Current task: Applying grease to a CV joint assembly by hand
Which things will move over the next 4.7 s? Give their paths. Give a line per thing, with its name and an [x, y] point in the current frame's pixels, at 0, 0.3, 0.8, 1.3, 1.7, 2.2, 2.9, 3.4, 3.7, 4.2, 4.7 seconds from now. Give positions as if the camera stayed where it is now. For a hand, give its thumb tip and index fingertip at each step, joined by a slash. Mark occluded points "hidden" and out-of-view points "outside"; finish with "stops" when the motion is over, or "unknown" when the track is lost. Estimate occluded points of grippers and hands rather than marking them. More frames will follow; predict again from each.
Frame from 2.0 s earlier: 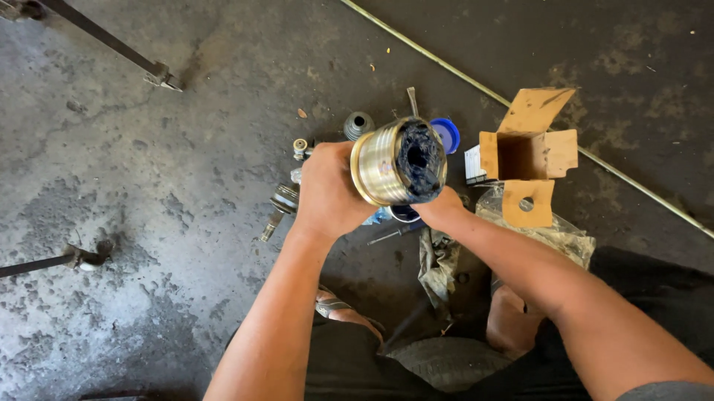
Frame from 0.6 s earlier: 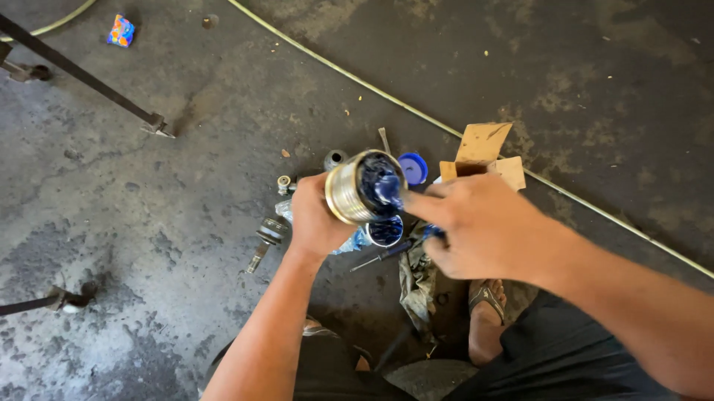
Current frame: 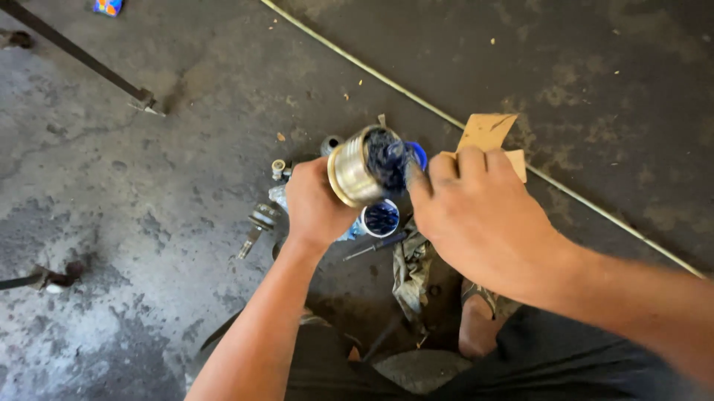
shiny metal CV joint: [367, 166] [363, 157] [360, 154] [364, 163] [369, 174] [373, 184] [374, 198] [380, 201] [380, 201] [373, 194] [376, 192]
left hand: [366, 191]/[356, 170] [359, 183]/[348, 170] [362, 175]/[355, 156] [366, 187]/[358, 163] [367, 195]/[359, 172] [367, 202]/[364, 175] [370, 195]/[380, 164] [379, 187]/[360, 196] [383, 193]/[366, 198] [376, 193]/[360, 198] [385, 206]/[369, 207]
right hand: [442, 188]/[434, 165] [444, 179]/[455, 179] [422, 243]/[385, 157] [435, 220]/[399, 157] [435, 244]/[402, 192] [448, 248]/[405, 225] [430, 266]/[369, 232] [419, 296]/[372, 226] [435, 300]/[413, 243] [414, 281]/[396, 234] [433, 240]/[410, 218]

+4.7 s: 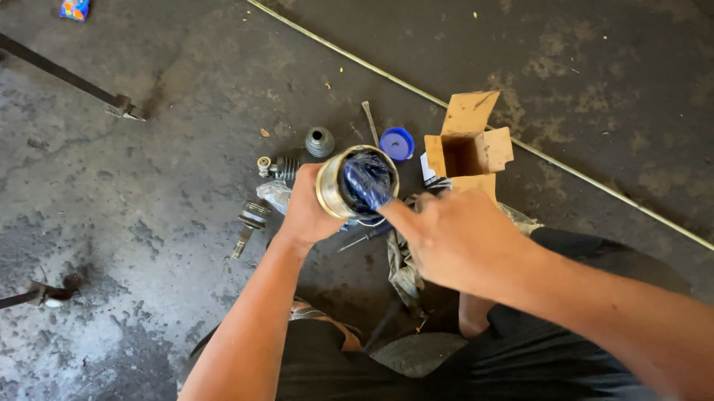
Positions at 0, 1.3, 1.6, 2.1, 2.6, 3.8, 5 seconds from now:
shiny metal CV joint: [358, 183] [280, 130] [294, 140] [304, 143] [316, 153] [312, 148] [340, 142]
white tub of blue grease: [371, 221] [371, 221] [371, 221] [357, 201] [363, 207] [354, 211] [354, 211]
left hand: [368, 197]/[352, 199] [316, 176]/[309, 152] [306, 164]/[304, 160] [310, 163]/[305, 166] [317, 173]/[311, 168] [319, 149]/[317, 150] [350, 144]/[341, 153]
right hand: [420, 229]/[395, 207] [401, 204]/[402, 207] [391, 195]/[395, 196] [389, 196]/[388, 203] [383, 198]/[388, 203] [421, 193]/[441, 95] [407, 190]/[396, 173]

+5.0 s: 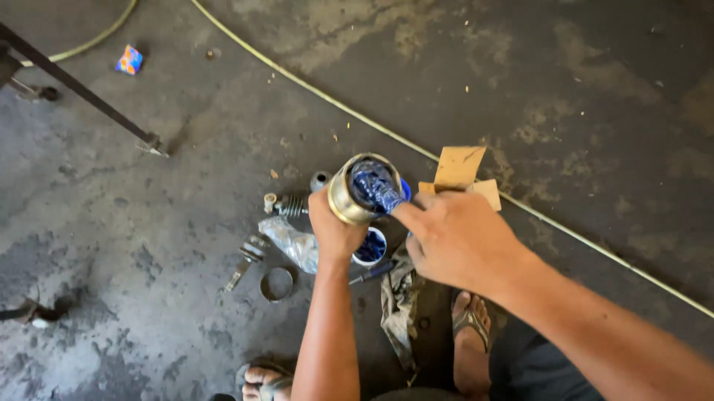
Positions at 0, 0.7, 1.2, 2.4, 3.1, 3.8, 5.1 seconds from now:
shiny metal CV joint: [364, 189] [377, 188] [372, 190] [379, 197] [333, 187] [344, 191] [363, 197]
left hand: [373, 192]/[363, 199] [388, 198]/[376, 202] [383, 197]/[373, 200] [386, 204]/[378, 207] [348, 202]/[345, 199] [354, 202]/[344, 208] [367, 200]/[360, 210]
right hand: [419, 233]/[410, 219] [433, 239]/[426, 212] [427, 257]/[404, 217] [424, 239]/[415, 229] [422, 236]/[420, 219] [378, 228]/[384, 239] [399, 251]/[388, 249]

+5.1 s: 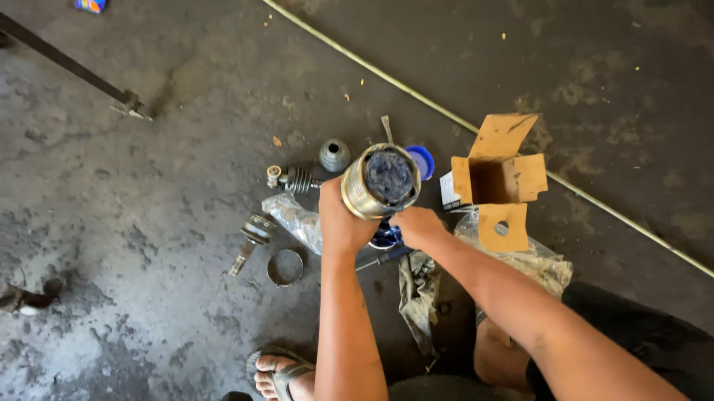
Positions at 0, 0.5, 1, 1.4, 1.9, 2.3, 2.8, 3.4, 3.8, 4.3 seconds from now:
shiny metal CV joint: [380, 182] [374, 181] [361, 173] [388, 171] [393, 168] [402, 175] [393, 165] [405, 172] [393, 164] [407, 172]
left hand: [386, 186]/[377, 197] [378, 192]/[373, 200] [370, 186]/[366, 189] [395, 178]/[385, 182] [411, 176]/[403, 175] [413, 183]/[410, 185] [408, 171]/[406, 177] [416, 186]/[422, 160] [409, 185]/[402, 165] [409, 195]/[409, 174]
right hand: [404, 231]/[393, 229] [387, 232]/[384, 222] [428, 214]/[416, 170] [475, 204]/[450, 185] [495, 209]/[442, 196] [488, 215]/[439, 187] [473, 230]/[434, 173] [488, 194]/[448, 181] [477, 208]/[434, 175] [476, 212]/[450, 196]

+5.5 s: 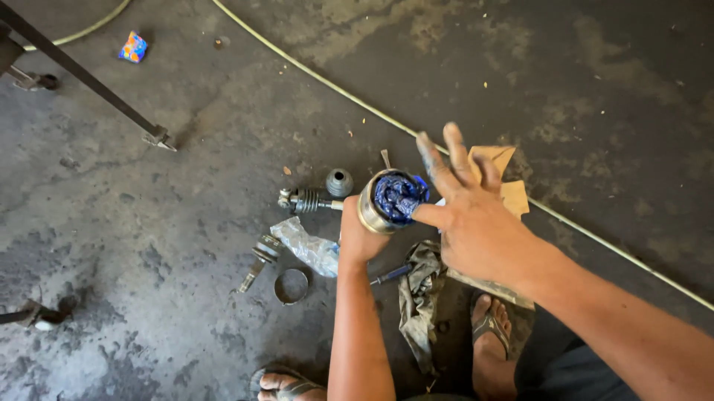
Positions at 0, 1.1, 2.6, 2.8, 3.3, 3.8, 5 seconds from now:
left hand: [398, 218]/[399, 195] [393, 219]/[395, 201] [396, 223]/[397, 211] [392, 220]/[390, 188] [388, 216]/[389, 195] [390, 218]/[389, 188] [386, 219]/[383, 196]
right hand: [454, 231]/[420, 217] [455, 218]/[429, 208] [456, 221]/[428, 220] [444, 230]/[431, 227] [442, 232]/[403, 219] [435, 234]/[403, 221] [443, 236]/[411, 219]

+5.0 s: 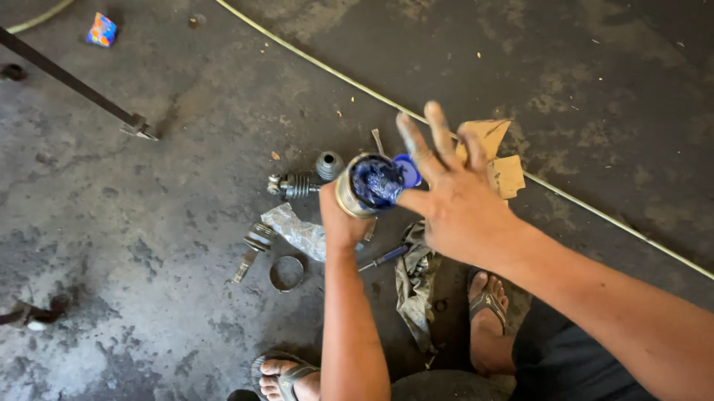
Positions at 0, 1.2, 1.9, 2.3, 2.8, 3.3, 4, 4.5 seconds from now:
shiny metal CV joint: [369, 185] [324, 188] [321, 189] [337, 182] [344, 179] [353, 182] [359, 189] [369, 185]
white tub of blue grease: [367, 231] hidden [365, 228] [351, 229] [351, 229] [351, 229] hidden hidden
left hand: [378, 201]/[373, 178] [328, 200]/[320, 204] [328, 195]/[321, 203] [342, 189]/[340, 197] [358, 191]/[350, 193] [363, 192]/[356, 196] [373, 199]/[371, 199] [381, 199]/[379, 205]
right hand: [436, 217]/[403, 201] [372, 222]/[371, 221] [383, 239]/[376, 218] [406, 193]/[385, 157] [412, 221]/[403, 207] [424, 213]/[417, 209] [415, 248]/[398, 220] [431, 226]/[390, 197]

